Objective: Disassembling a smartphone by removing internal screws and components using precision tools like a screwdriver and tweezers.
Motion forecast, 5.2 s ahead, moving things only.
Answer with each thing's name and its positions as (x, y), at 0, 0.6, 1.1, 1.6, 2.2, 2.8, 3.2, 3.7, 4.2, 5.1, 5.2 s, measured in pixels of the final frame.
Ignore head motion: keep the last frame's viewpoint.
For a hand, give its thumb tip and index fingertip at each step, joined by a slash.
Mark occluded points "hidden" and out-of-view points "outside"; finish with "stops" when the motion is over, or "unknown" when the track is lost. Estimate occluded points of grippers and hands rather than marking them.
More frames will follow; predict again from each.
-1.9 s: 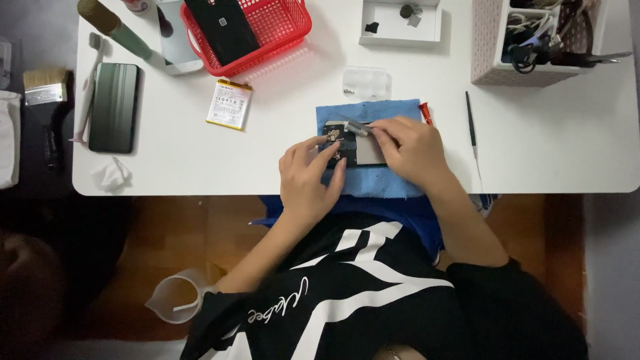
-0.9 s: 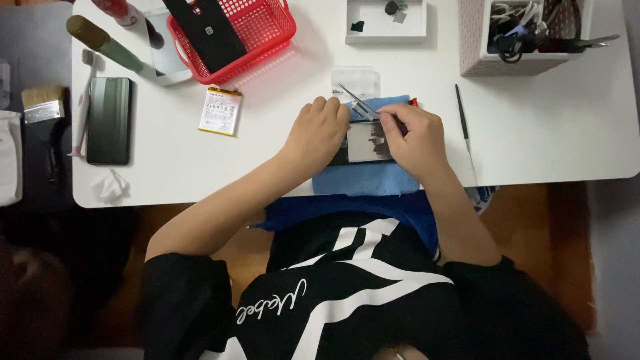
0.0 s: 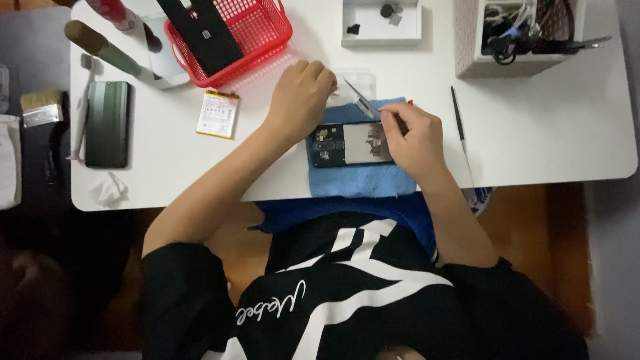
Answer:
metal tweezers: (374, 108) (329, 129) (323, 126) (318, 129) (326, 118) (354, 87) (362, 89) (355, 157) (359, 149) (370, 138) (371, 140)
small silver magnet block: (363, 107) (317, 131) (316, 128) (311, 132) (316, 120) (342, 87) (349, 89) (348, 160) (347, 151) (359, 137) (358, 139)
left hand: (330, 83)/(328, 85) (321, 170)/(320, 158) (316, 168)/(317, 164) (315, 166)/(313, 162) (315, 143)/(308, 131) (324, 100)/(321, 98) (335, 95)/(323, 93) (287, 165)/(280, 172) (309, 167)/(303, 157) (343, 163)/(342, 163) (345, 160)/(341, 161)
right hand: (385, 113)/(379, 113) (337, 128)/(337, 130) (336, 126)/(341, 127) (328, 129)/(330, 131) (337, 115)/(335, 121) (366, 87)/(360, 97) (374, 88)/(368, 99) (370, 160)/(370, 159) (365, 148)/(363, 149) (379, 138)/(375, 142) (379, 138)/(375, 143)

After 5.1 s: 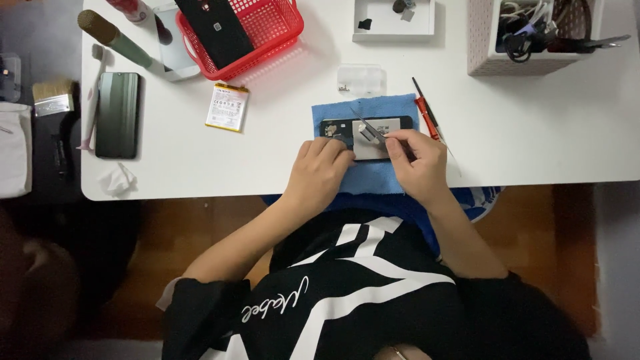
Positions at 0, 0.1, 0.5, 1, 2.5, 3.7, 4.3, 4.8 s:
metal tweezers: (379, 134) (380, 136) (379, 136) (386, 134) (332, 157) (332, 155) (330, 156) (329, 161)
small silver magnet block: (367, 133) (367, 135) (368, 134) (373, 131) (326, 158) (327, 156) (325, 157) (324, 162)
left hand: (351, 158)/(349, 158) (353, 156)/(348, 156) (353, 152)/(344, 149) (332, 115)/(333, 112) (270, 147)/(267, 139) (286, 150)/(286, 146) stops
right hand: (388, 134)/(383, 138) (388, 134)/(384, 139) (388, 134)/(382, 139) (392, 132)/(386, 137) (343, 160)/(341, 159) stops

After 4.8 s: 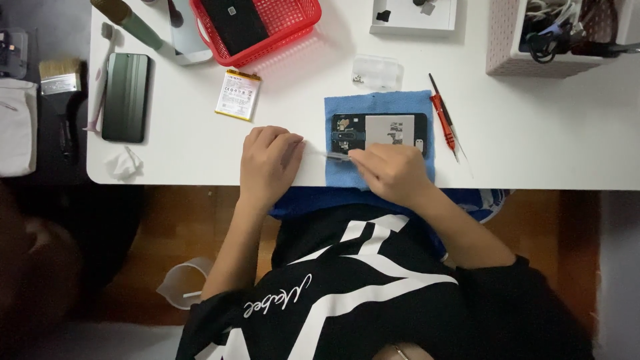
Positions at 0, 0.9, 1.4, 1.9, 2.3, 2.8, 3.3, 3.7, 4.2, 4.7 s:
metal tweezers: (342, 156) (362, 139) (401, 114) (456, 137) (509, 122) (495, 112) (456, 138) (401, 181) (400, 174) (398, 173)
small silver magnet block: (337, 157) (353, 140) (392, 112) (342, 117) (301, 110) (261, 102) stops
left hand: (300, 143)/(299, 141) (346, 146)/(345, 146) (370, 81)/(351, 78) (360, 118)/(359, 110) (269, 125)/(273, 123) (354, 159)/(347, 110) (355, 165)/(355, 121) (356, 153)/(350, 125) (355, 145)/(355, 120) (360, 150)/(355, 122)
right hand: (353, 156)/(352, 158) (372, 137)/(365, 141) (410, 125)/(404, 119) (462, 134)/(456, 133) (521, 130)/(516, 128) (503, 127)/(501, 111) (462, 148)/(462, 145) (405, 188)/(403, 186) (409, 183)/(405, 181) (404, 181)/(401, 178)

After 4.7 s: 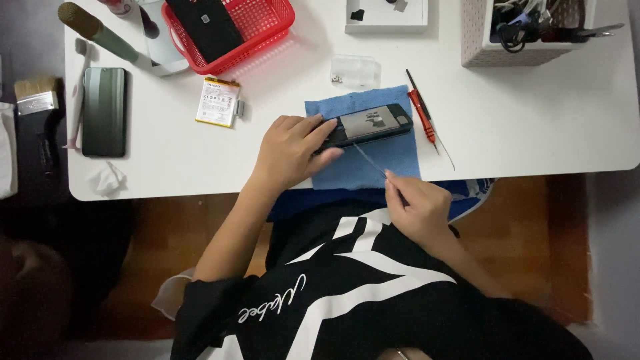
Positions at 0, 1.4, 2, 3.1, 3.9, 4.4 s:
opened black smartphone: (364, 127) (355, 136) (353, 132) (340, 134) stops
metal tweezers: (381, 171) (361, 170) (405, 171) (370, 87) (371, 88) (365, 100)
left hand: (342, 150)/(335, 123) (324, 146)/(335, 133) (325, 143)/(333, 130) stops
right hand: (388, 178)/(384, 176) (370, 177)/(364, 174) (404, 175)/(393, 154) (355, 99)/(348, 112) (355, 102)/(350, 110) (337, 118)/(347, 117)

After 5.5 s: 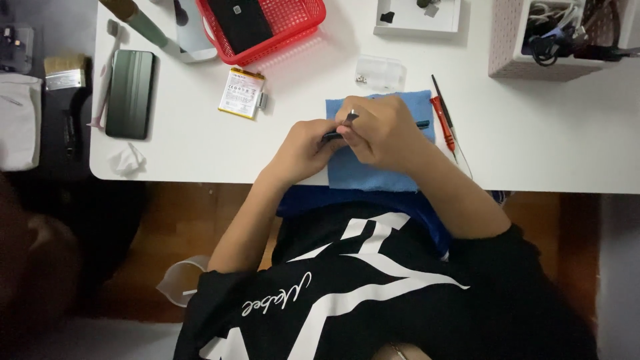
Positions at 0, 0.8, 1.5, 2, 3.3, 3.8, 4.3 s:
opened black smartphone: (375, 130) (362, 133) (363, 132) (363, 133) (360, 134) (361, 132) (355, 134)
metal tweezers: (349, 119) (392, 108) (387, 70) (387, 71) (386, 73) (379, 84) (361, 105)
right hand: (333, 125)/(353, 131) (373, 115)/(365, 127) (367, 86)/(365, 99) (365, 86)/(363, 103) (366, 91)/(362, 103) (358, 96)/(358, 116) (349, 115)/(332, 127)

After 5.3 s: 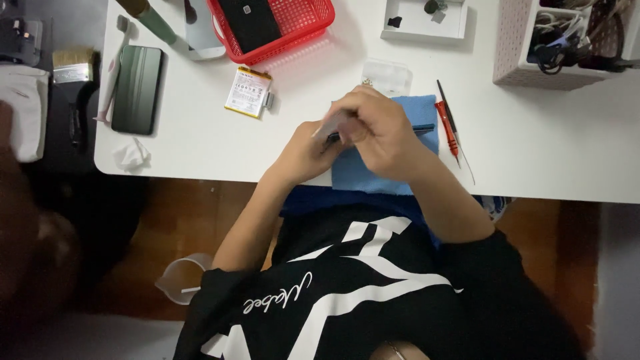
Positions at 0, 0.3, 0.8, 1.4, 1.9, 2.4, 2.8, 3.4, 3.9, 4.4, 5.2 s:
opened black smartphone: (378, 132) (374, 134) (370, 134) (359, 135) (371, 135) (363, 135) stops
metal tweezers: (335, 125) (397, 81) (384, 89) (379, 105) (394, 105) (354, 127) stops
left hand: (347, 137)/(336, 143) (350, 145)/(358, 131) (352, 145)/(359, 132) (351, 140)/(355, 136) (352, 140)/(354, 136) (352, 139)/(355, 134) (352, 139)/(355, 133) (351, 140)/(352, 135) (351, 140)/(354, 138) (351, 140)/(353, 134) (350, 142)/(356, 132)
right hand: (343, 117)/(325, 116) (367, 103)/(369, 86) (356, 106)/(356, 93) (351, 112)/(353, 107) (389, 100)/(349, 91) (386, 91)/(383, 132) (381, 101)/(383, 133) (391, 86)/(388, 120) (384, 82)/(386, 113) (386, 86)/(388, 117) (399, 82)/(390, 124)

